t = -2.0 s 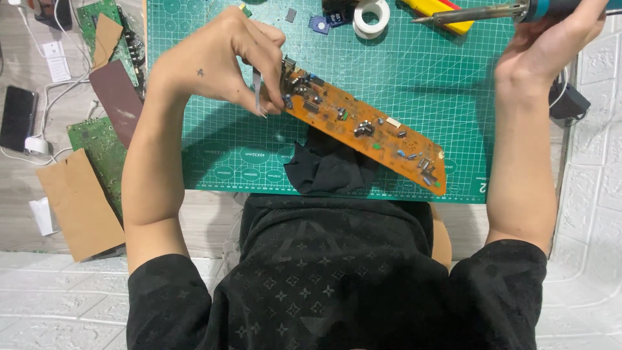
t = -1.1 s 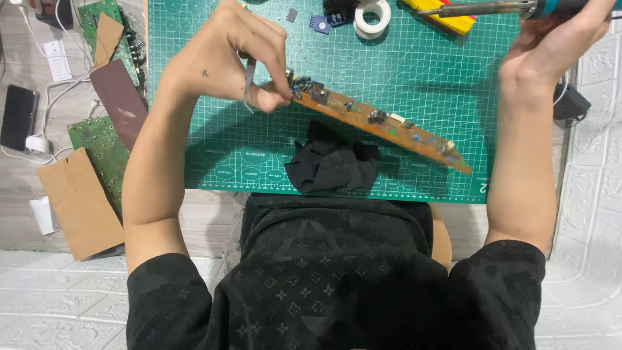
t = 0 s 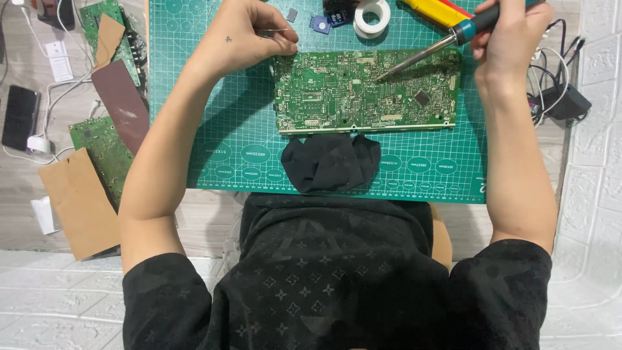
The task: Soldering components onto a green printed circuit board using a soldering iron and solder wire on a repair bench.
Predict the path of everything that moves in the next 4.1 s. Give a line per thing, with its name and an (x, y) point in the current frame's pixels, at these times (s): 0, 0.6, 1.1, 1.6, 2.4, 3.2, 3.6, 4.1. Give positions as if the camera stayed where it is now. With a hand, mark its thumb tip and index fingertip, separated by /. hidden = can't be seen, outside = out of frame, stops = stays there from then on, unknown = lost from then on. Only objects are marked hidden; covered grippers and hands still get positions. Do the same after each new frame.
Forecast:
metal tweezers: (276, 32) (317, 36) (327, 59) (339, 79) stops
left hand: (293, 44)/(291, 43) (314, 41)/(313, 34) (333, 59)/(331, 54) (344, 77)/(342, 72) stops
right hand: outside/(482, 12) outside/(496, 12) outside/(477, 17) outside/(472, 20) outside/(479, 23) stops

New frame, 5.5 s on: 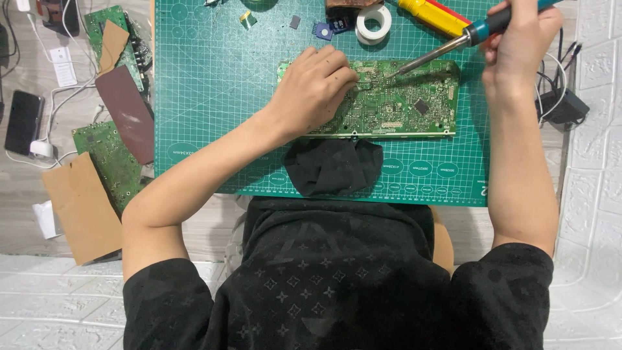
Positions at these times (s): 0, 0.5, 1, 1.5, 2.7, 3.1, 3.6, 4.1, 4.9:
green and orange circuit board: (367, 99) (367, 99) (367, 99) (367, 99) (367, 99) (367, 99) (364, 91) (359, 87) (359, 87)
teal-handled soldering iron: (478, 33) (524, 44) (508, 63) (505, 66) (503, 64) (501, 65) (485, 68) (471, 67) (463, 69)
metal tweezers: (354, 83) (352, 80) (353, 68) (330, 85) (345, 83) (346, 79) (346, 67) (343, 57) (339, 52)
left hand: (354, 79)/(349, 79) (353, 77)/(347, 77) (347, 72)/(350, 65) (352, 97)/(358, 83) (364, 90)/(365, 81) (364, 85)/(365, 79) (357, 74)/(357, 71) (355, 65)/(355, 62) (355, 61)/(352, 61)
right hand: outside/(508, 11) (569, 4)/(562, 26) (548, 29)/(535, 52) (543, 31)/(529, 54) (536, 30)/(519, 55) (537, 31)/(516, 55) (519, 36)/(501, 56) (503, 37)/(492, 57) (487, 43)/(477, 59)

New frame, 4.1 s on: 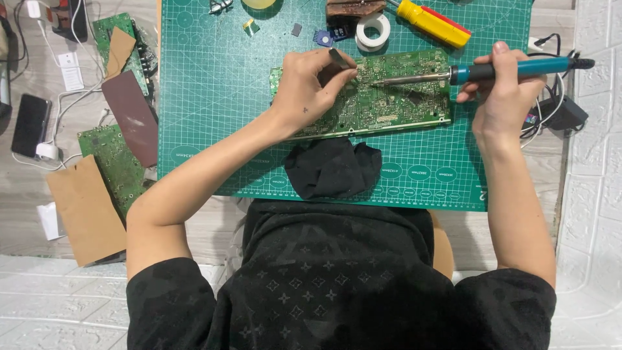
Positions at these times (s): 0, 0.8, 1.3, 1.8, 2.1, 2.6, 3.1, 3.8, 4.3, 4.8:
teal-handled soldering iron: (469, 74) (462, 76) (461, 76) (458, 76) (458, 77) (458, 76) (459, 77) (463, 75) (461, 70) (460, 61)
metal tweezers: (343, 63) (340, 58) (341, 68) (341, 67) (340, 66) (342, 69) (343, 68) (342, 67) (344, 70) (348, 82)
right hand: (500, 45)/(489, 64) (485, 50)/(476, 66) (483, 50)/(472, 66) (479, 51)/(470, 68) (479, 52)/(469, 69) (480, 51)/(469, 70) (480, 51)/(470, 69) (488, 50)/(477, 67) (485, 41)/(474, 60) (479, 30)/(471, 51)

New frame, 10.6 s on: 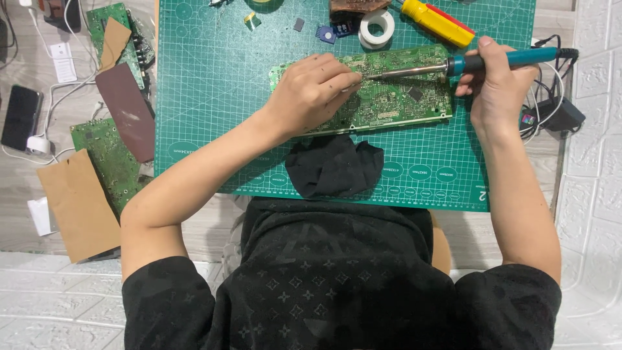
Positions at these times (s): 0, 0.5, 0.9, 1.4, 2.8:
metal tweezers: (349, 87) (349, 84) (350, 82) (342, 56) (324, 41)
left hand: (358, 81)/(357, 79) (358, 83)/(359, 76) (360, 81)/(360, 76) (353, 66)/(354, 63) (339, 53)/(337, 47)
right hand: (484, 40)/(475, 57) (487, 38)/(479, 57) (489, 39)/(482, 56) (485, 40)/(476, 57) (475, 54)/(474, 61)

